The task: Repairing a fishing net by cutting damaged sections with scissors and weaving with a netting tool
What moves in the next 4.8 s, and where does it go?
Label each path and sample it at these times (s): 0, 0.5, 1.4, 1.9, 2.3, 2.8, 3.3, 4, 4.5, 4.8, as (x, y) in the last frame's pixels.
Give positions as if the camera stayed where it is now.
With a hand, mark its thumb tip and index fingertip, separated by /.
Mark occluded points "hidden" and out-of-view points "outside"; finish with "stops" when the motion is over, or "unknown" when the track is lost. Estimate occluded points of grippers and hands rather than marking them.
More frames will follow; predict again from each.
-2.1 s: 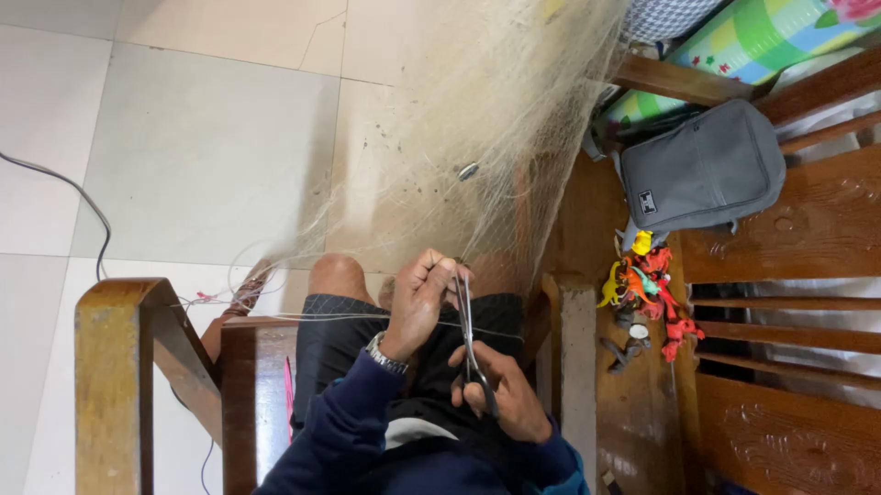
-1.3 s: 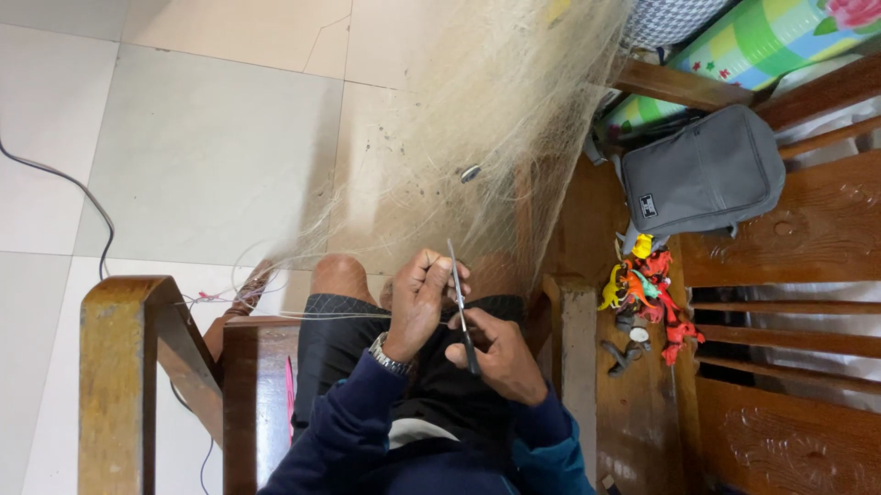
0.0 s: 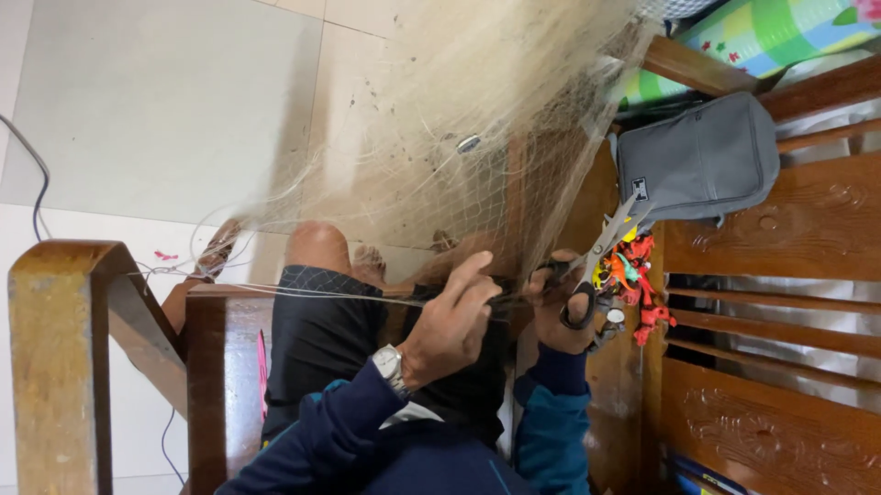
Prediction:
black-handled scissors: (591, 258) (593, 258) (592, 251) (537, 322) (528, 302) (529, 301) (538, 317) (532, 306) stops
left hand: (485, 300)/(498, 288) (487, 275)/(496, 266) (501, 286)/(503, 280) (476, 287)/(490, 297) (477, 283)/(487, 296) (479, 280)/(483, 301) (478, 287)/(479, 301) (471, 291)/(481, 306) (478, 287)/(482, 304) (479, 286)/(483, 306)
right hand: (581, 301)/(562, 257) (582, 303)/(561, 258) (557, 282)/(555, 248) (519, 363)/(523, 321) (512, 352)/(531, 295) (535, 344)/(530, 292) (526, 364)/(543, 311) (529, 347)/(541, 295) (543, 347)/(531, 295) (541, 338)/(531, 297)

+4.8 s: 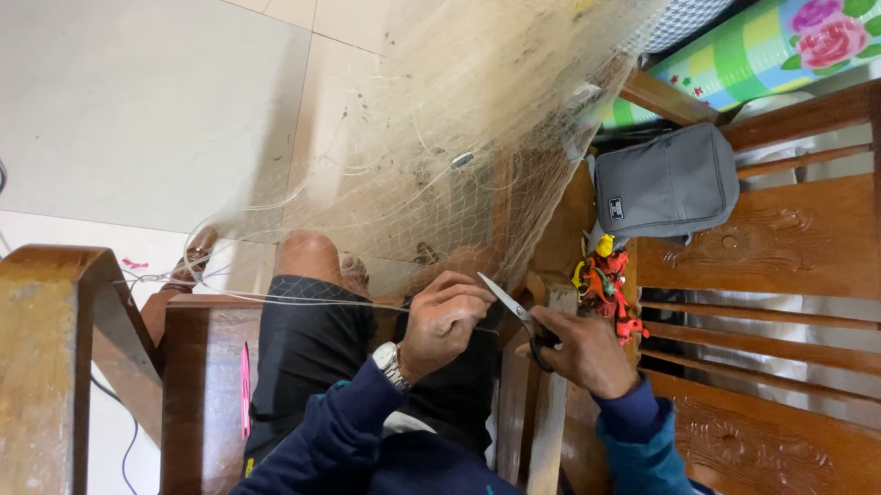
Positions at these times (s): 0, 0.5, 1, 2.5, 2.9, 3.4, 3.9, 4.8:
black-handled scissors: (524, 316) (551, 355) (523, 356) (502, 343) (496, 339) (493, 347) (544, 321) (569, 324)
translucent fishing net: (480, 139) (476, 144) (475, 148) (464, 154) (467, 154) (465, 156) (484, 160) (473, 155)
left hand: (483, 298)/(487, 317) (483, 339)/(493, 340) (476, 344)/(479, 339) (472, 365)/(461, 364) (470, 367)/(469, 356) (465, 366)/(453, 363) (431, 315)/(448, 321) (417, 292)/(426, 295)
right hand: (533, 349)/(524, 309) (577, 407)/(523, 383) (559, 400)/(501, 390) (553, 364)/(489, 380) (551, 355)/(482, 368) (540, 369)/(477, 376) (515, 380)/(512, 300) (545, 372)/(535, 311)

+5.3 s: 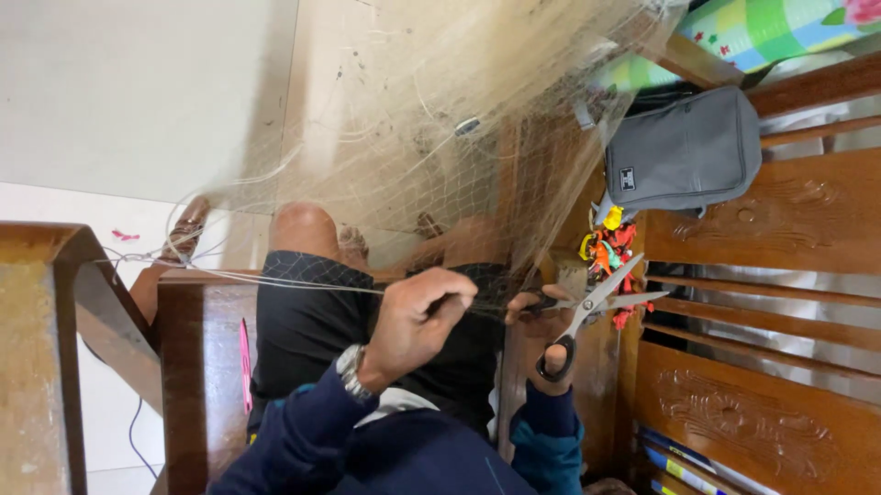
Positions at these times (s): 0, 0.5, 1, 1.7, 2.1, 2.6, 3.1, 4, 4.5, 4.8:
black-handled scissors: (585, 307) (581, 301) (576, 297) (542, 272) (509, 311) (438, 321) (437, 295) (538, 290) (614, 301) (617, 303)
translucent fishing net: (486, 121) (489, 119) (492, 121) (498, 114) (504, 104) (517, 112) (526, 117) (522, 119) (502, 115) (489, 117)
left hand: (470, 292)/(480, 292) (504, 280)/(496, 280) (482, 270)/(484, 273) (446, 272)/(453, 278) (408, 254)/(418, 264) (410, 260)/(417, 276) (433, 277)/(429, 284) (421, 256)/(425, 264) (450, 239)/(457, 241) (457, 228)/(463, 227)
right hand: (553, 353)/(547, 289) (544, 351)/(540, 288) (540, 345)/(536, 281) (498, 325)/(508, 255) (480, 372)/(472, 315) (440, 389)/(415, 337) (416, 346)/(432, 281) (493, 347)/(502, 263) (583, 350)/(574, 274) (580, 350)/(575, 279)

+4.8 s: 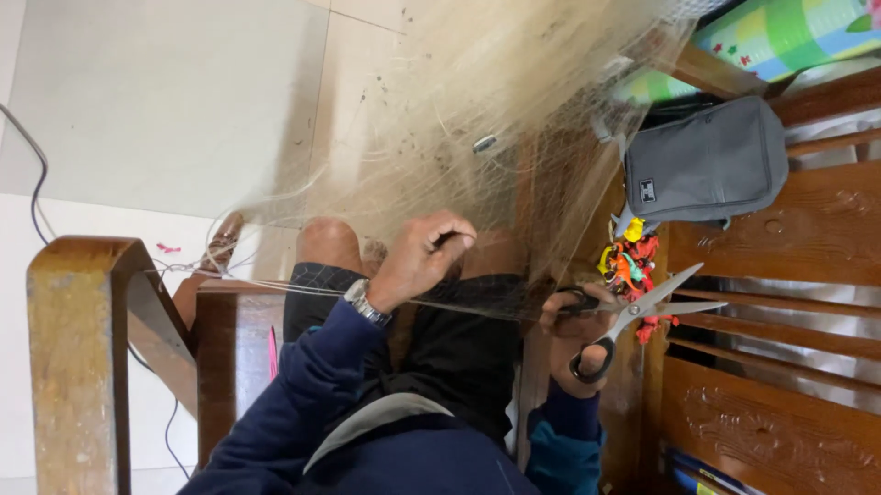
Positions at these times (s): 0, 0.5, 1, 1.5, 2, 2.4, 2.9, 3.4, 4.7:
black-handled scissors: (632, 311) (632, 313) (629, 309) (631, 304) (614, 280) (605, 276) (466, 346) (452, 327) (528, 269)
left hand: (472, 237)/(477, 236) (477, 272)/(482, 271) (489, 277)/(486, 279) (474, 272)/(466, 271) (466, 268)/(472, 273) (470, 274)/(476, 278) (461, 271)/(465, 280) (455, 274)/(461, 281) (463, 269)/(464, 276)
right hand: (594, 357)/(590, 288) (601, 356)/(595, 287) (594, 349)/(593, 284) (597, 347)/(593, 280) (576, 318)/(579, 261) (569, 307)/(577, 258) (450, 405)/(441, 369) (424, 359)/(448, 337) (490, 325)/(486, 245)

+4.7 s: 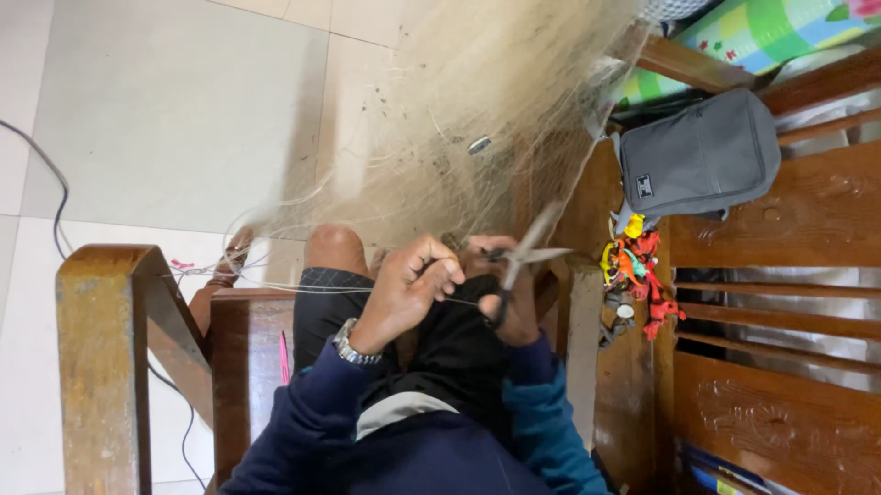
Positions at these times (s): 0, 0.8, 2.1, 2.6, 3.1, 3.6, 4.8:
black-handled scissors: (518, 257) (588, 309) stops
translucent fishing net: (496, 128) (482, 137) (467, 139) (468, 141) (472, 140) (479, 141) (457, 146)
left hand: (456, 261)/(457, 268) (441, 339)/(443, 349) (488, 335)/(500, 318) (443, 282)/(447, 273) (475, 279)/(491, 269) (495, 282)/(498, 279) (455, 282)/(457, 276)
right hand: (482, 311)/(478, 239) (551, 350)/(559, 295) (545, 348)/(552, 294) stops

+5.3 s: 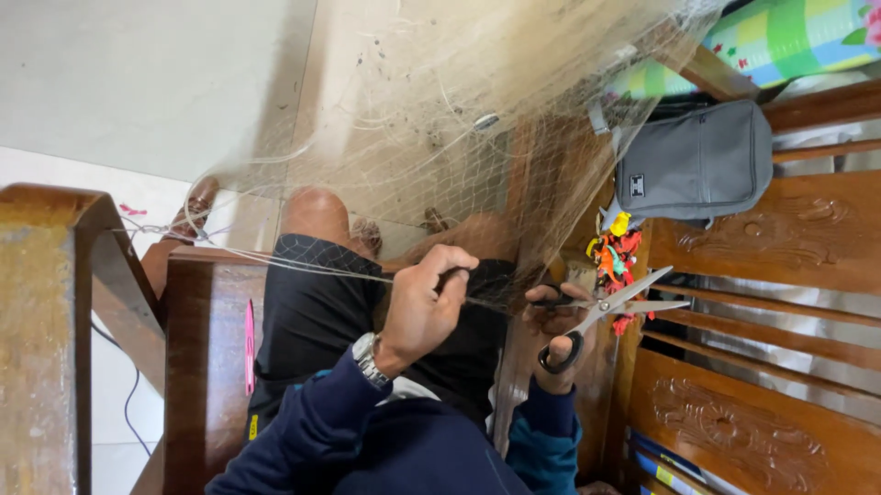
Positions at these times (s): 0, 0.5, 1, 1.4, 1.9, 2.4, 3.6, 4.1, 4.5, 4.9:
black-handled scissors: (602, 307) (602, 304) (602, 313) (602, 302) (604, 292) (555, 273) (559, 271) (569, 274) (575, 279) (568, 286)
translucent fishing net: (498, 121) (496, 108) (508, 111) (518, 111) (519, 102) (526, 107) (533, 111) stops
left hand: (460, 269)/(473, 260) (414, 245)/(418, 245) (502, 262)/(475, 231) (477, 269)/(478, 279) (493, 289)/(490, 301) (479, 306)/(475, 310) (469, 274)/(464, 275) (477, 274)/(472, 274) (482, 270)/(486, 261) (508, 289)/(536, 282)
right hand: (559, 342)/(569, 289) (566, 343)/(567, 288) (563, 350)/(566, 293) (583, 327)/(565, 284) (537, 291)/(573, 280) (488, 299)/(522, 264) (500, 280)/(529, 267) (502, 296)/(534, 273) (511, 297)/(540, 279) (503, 300)/(535, 281)

